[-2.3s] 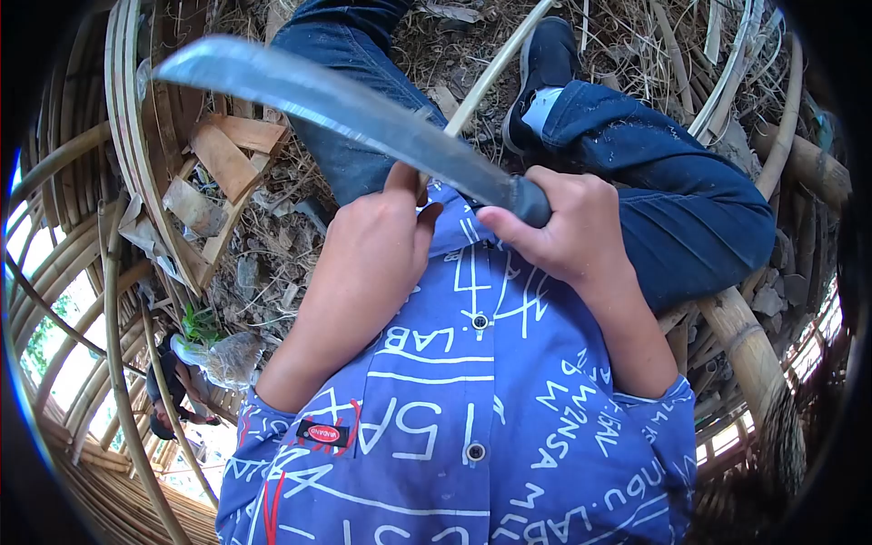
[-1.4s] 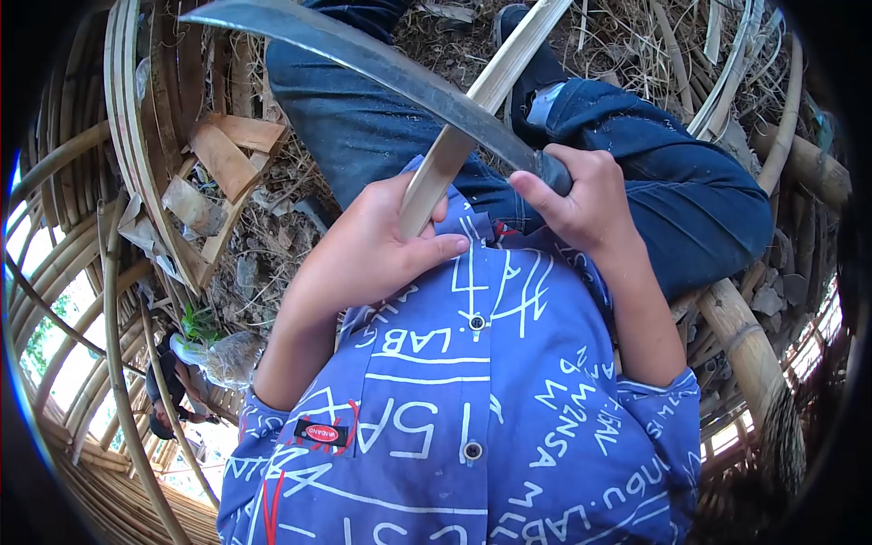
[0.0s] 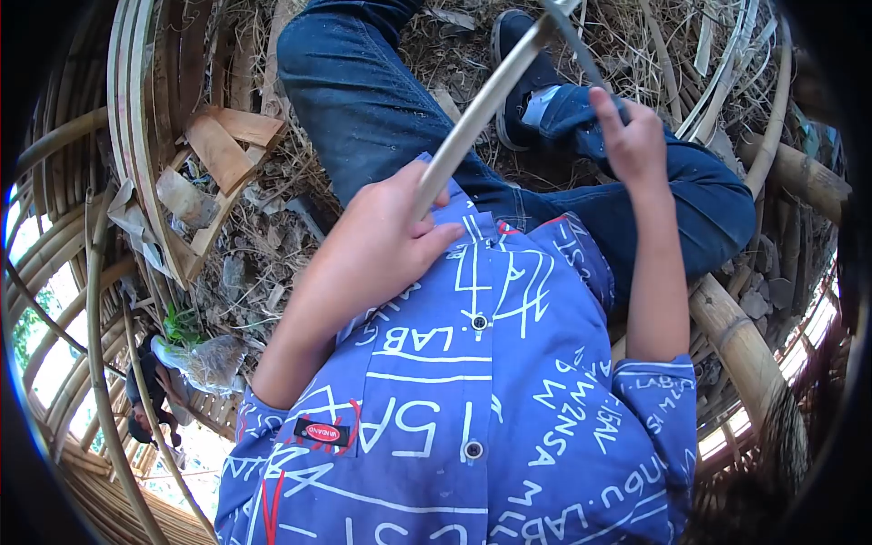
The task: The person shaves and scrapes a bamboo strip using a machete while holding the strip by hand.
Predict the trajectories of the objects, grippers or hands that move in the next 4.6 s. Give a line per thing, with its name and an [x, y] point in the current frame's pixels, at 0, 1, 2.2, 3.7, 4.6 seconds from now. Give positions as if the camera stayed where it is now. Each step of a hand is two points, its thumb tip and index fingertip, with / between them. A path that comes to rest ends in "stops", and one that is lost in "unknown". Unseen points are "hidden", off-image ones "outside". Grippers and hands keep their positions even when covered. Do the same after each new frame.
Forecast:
machete with dark handle: [561, 27] [557, 28] [419, 96] [523, 31] [479, 20]
long pale bamboo strip: [493, 90] [481, 86] [473, 76] [429, 75] [497, 46]
left hand: [457, 232]/[434, 199] [431, 206]/[412, 187] [431, 212]/[416, 178] [400, 211]/[385, 180] [398, 186]/[401, 208]
right hand: [585, 86]/[605, 125] [596, 107]/[616, 134] [521, 177]/[553, 165] [570, 111]/[591, 132] [546, 100]/[580, 112]

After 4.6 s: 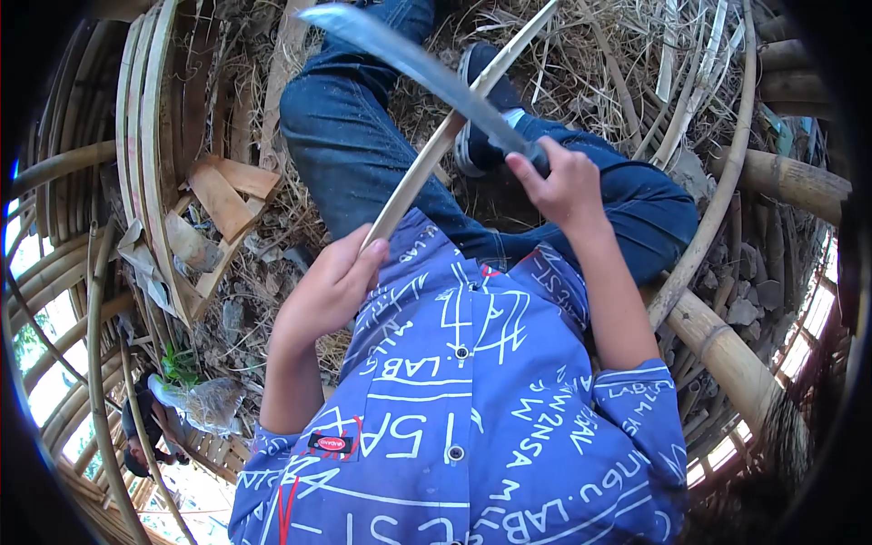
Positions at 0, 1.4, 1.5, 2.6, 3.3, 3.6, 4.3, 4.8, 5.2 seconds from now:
machete with dark handle: [447, 86] [406, 152] [408, 140] [490, 83] [448, 114] [470, 101] [443, 117] [544, 50] [549, 22]
long pale bamboo strip: [459, 114] [482, 77] [491, 74] [509, 62] [504, 66] [507, 65] [506, 74] [500, 74] [493, 66]
left hand: [383, 239]/[386, 257] [385, 217]/[381, 241] [386, 224]/[383, 253] [411, 239]/[399, 246] [418, 251]/[400, 239] [418, 252]/[400, 237] [422, 246]/[409, 244] [402, 259]/[391, 255] [398, 253]/[382, 251]
right hand: [507, 155]/[540, 160] [484, 199]/[517, 192] [484, 188]/[524, 178] [534, 144]/[557, 162] [515, 167]/[552, 175] [530, 166]/[562, 173] [499, 180]/[535, 182] [582, 106]/[601, 131] [581, 70]/[601, 102]

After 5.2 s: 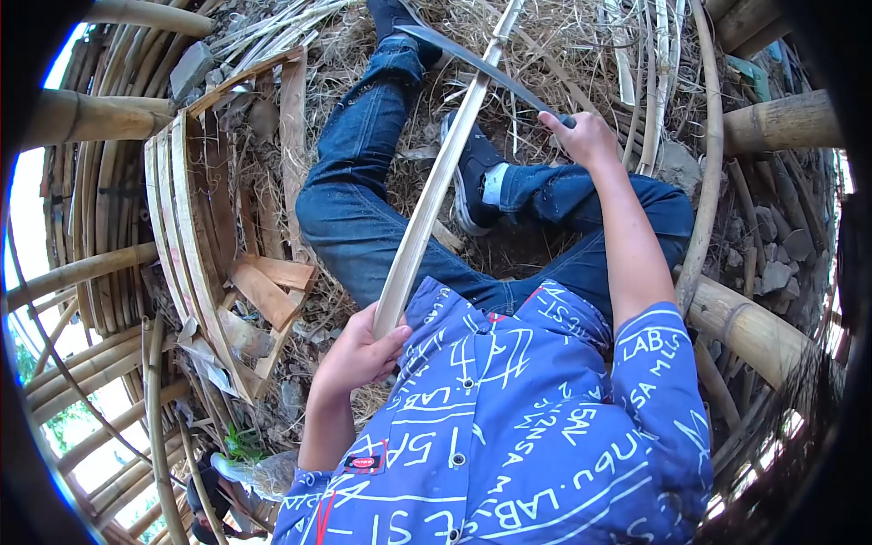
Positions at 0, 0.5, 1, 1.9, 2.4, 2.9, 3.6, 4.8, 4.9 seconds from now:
machete with dark handle: [499, 78] [487, 98] [492, 66] [474, 98] [390, 227] [381, 291] [430, 214] [407, 261] [437, 184]
long pale bamboo strip: [451, 150] [448, 149] [456, 152] [454, 159] [447, 165] [449, 181] [439, 180] [452, 179] [451, 176]
left hand: [412, 324]/[399, 325] [405, 327]/[395, 326] [404, 358]/[395, 354] [399, 368]/[394, 365] [409, 359]/[397, 355] [426, 370]/[413, 350] [415, 374]/[398, 355] [436, 351]/[418, 327] [433, 356]/[415, 334]
right hand: [539, 114]/[570, 134] [530, 136]/[561, 146] [532, 95]/[568, 119] [520, 127]/[560, 124] [459, 261]/[494, 245] [455, 314]/[493, 289] [502, 257]/[540, 249] [471, 282]/[511, 260] [491, 226]/[532, 221]

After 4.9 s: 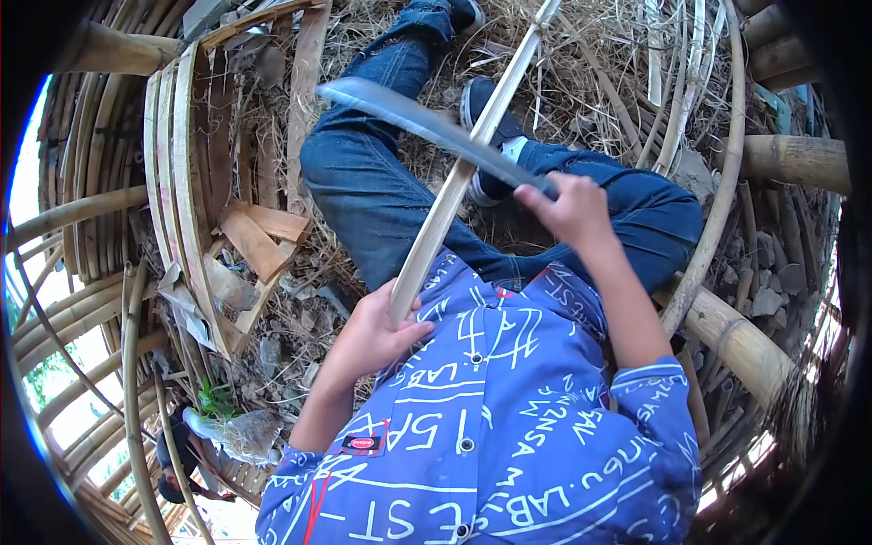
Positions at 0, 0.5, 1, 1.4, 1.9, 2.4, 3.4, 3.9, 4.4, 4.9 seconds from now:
machete with dark handle: [461, 144] [468, 108] [444, 163] [485, 115] [473, 108] [442, 157] [502, 80] [481, 122] [489, 100] [471, 142]
left hand: [437, 324]/[418, 299] [434, 333]/[421, 304] [439, 323]/[422, 298] [441, 324]/[419, 296] [427, 329]/[410, 304] [432, 336]/[412, 311] [423, 304]/[411, 309] [427, 240]/[434, 272] [426, 252]/[427, 281] [426, 265]/[424, 291]
right hand: [513, 195]/[551, 198] [520, 160]/[554, 171] [510, 200]/[547, 198] [534, 172]/[566, 180] [524, 162]/[554, 168] [514, 189]/[551, 180] [538, 136]/[567, 153] [528, 170]/[561, 179] [539, 148]/[574, 151] [523, 181]/[562, 175]

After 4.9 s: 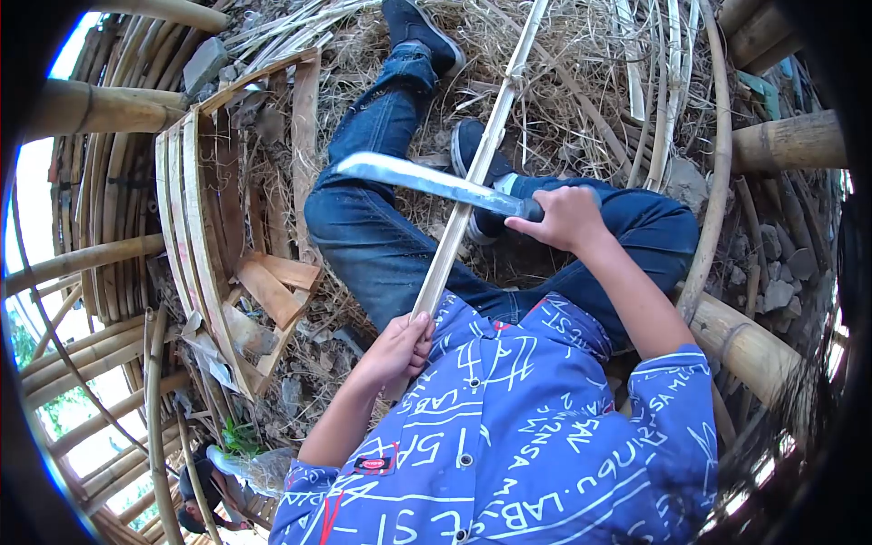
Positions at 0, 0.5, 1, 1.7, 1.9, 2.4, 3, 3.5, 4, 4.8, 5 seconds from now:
machete with dark handle: [458, 189] [460, 190] [483, 137] [480, 151] [443, 209] [464, 164] [474, 136] [496, 120] [485, 108] [493, 98] [493, 111]
long pale bamboo strip: [467, 195] [461, 195] [461, 189] [465, 187] [460, 185] [458, 193] [460, 190] [466, 189] [457, 186] [461, 179] [466, 177]
left hand: [425, 309]/[425, 332] [417, 312]/[414, 334] [413, 312]/[400, 338] [417, 314]/[408, 342] [413, 309]/[404, 337] [415, 309]/[405, 337] [417, 315]/[408, 343] stops
right hand: [508, 222]/[548, 210] [515, 218]/[555, 207] [535, 171]/[574, 173] [524, 199]/[564, 190] [499, 244]/[535, 224] [514, 204]/[553, 192] [517, 183]/[554, 184] [541, 142]/[577, 146] [523, 149]/[523, 196] [535, 129]/[570, 140] [525, 161]/[560, 166]

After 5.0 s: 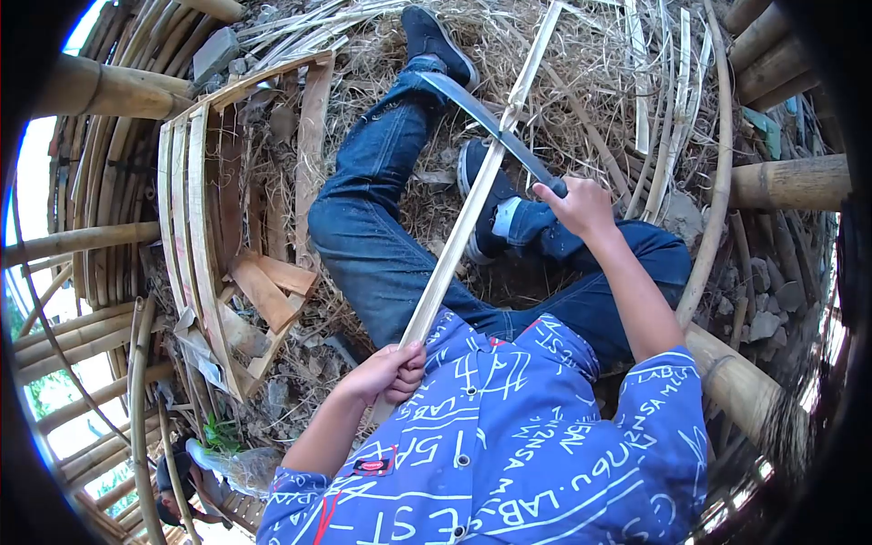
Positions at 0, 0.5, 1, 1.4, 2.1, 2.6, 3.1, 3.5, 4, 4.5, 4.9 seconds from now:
machete with dark handle: [504, 136] [490, 147] [511, 117] [481, 155] [521, 129] [517, 128] [521, 110] [490, 150] [504, 131] [610, 89] [555, 94]
left hand: [418, 337]/[405, 362] [416, 345]/[401, 368] [417, 334]/[405, 357] [413, 333]/[405, 354] [423, 339]/[411, 361] [416, 336]/[402, 358] [421, 330]/[410, 353] [416, 331]/[404, 355] [417, 322]/[413, 343] [419, 336]/[417, 355] [421, 329]/[414, 346]
right hand: [532, 189]/[564, 195] [539, 179]/[570, 175] [539, 157]/[534, 201] [520, 199]/[543, 222] [555, 166]/[591, 174] [567, 150]/[601, 137] [561, 138]/[595, 143] [538, 176]/[574, 162] [550, 165]/[585, 171] [612, 117]/[629, 141] [590, 166]/[602, 191]

